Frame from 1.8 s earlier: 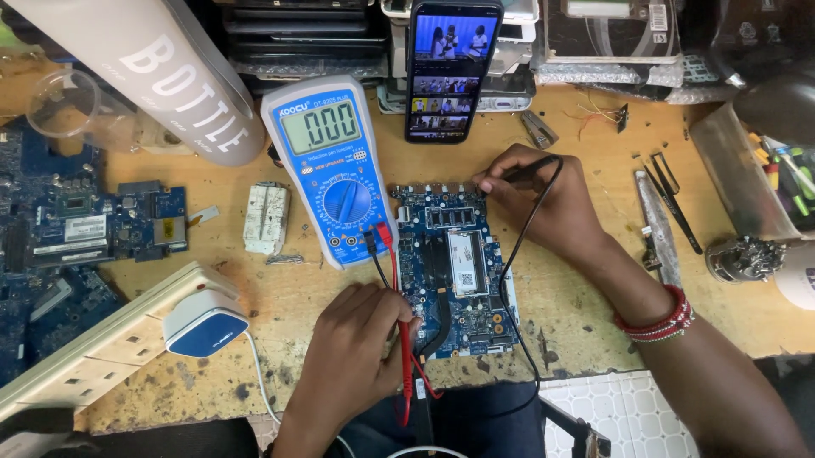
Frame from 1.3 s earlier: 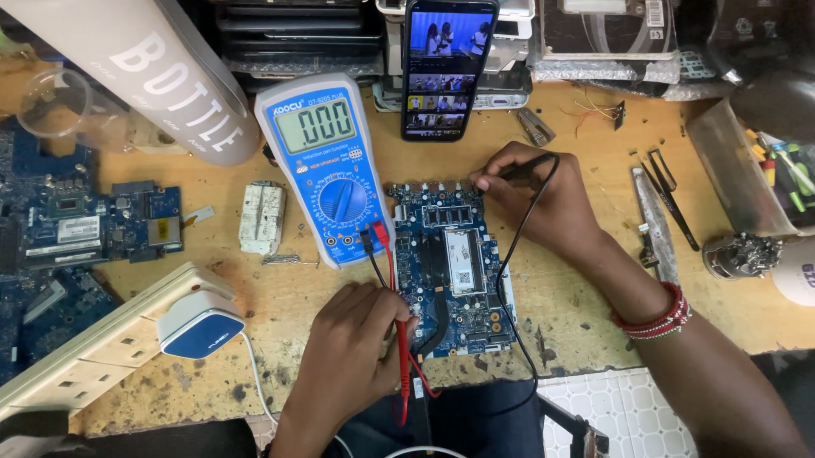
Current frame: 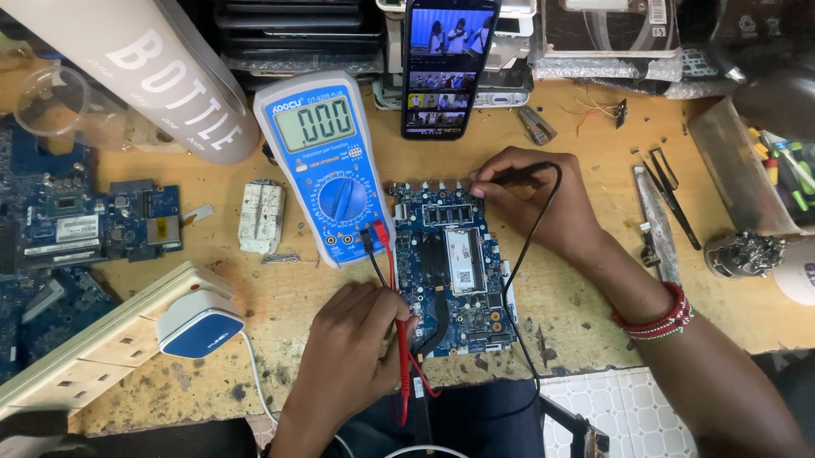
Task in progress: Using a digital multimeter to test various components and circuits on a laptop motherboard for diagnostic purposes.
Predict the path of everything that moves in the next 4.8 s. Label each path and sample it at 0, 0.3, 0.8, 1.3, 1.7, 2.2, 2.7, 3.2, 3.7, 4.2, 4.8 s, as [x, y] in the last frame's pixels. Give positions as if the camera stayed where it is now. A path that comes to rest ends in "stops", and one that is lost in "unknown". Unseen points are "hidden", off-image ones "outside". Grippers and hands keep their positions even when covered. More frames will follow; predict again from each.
black multimeter probe: [511, 176] [511, 176] [512, 175] [511, 176] [511, 176] [508, 183] [502, 191] stops

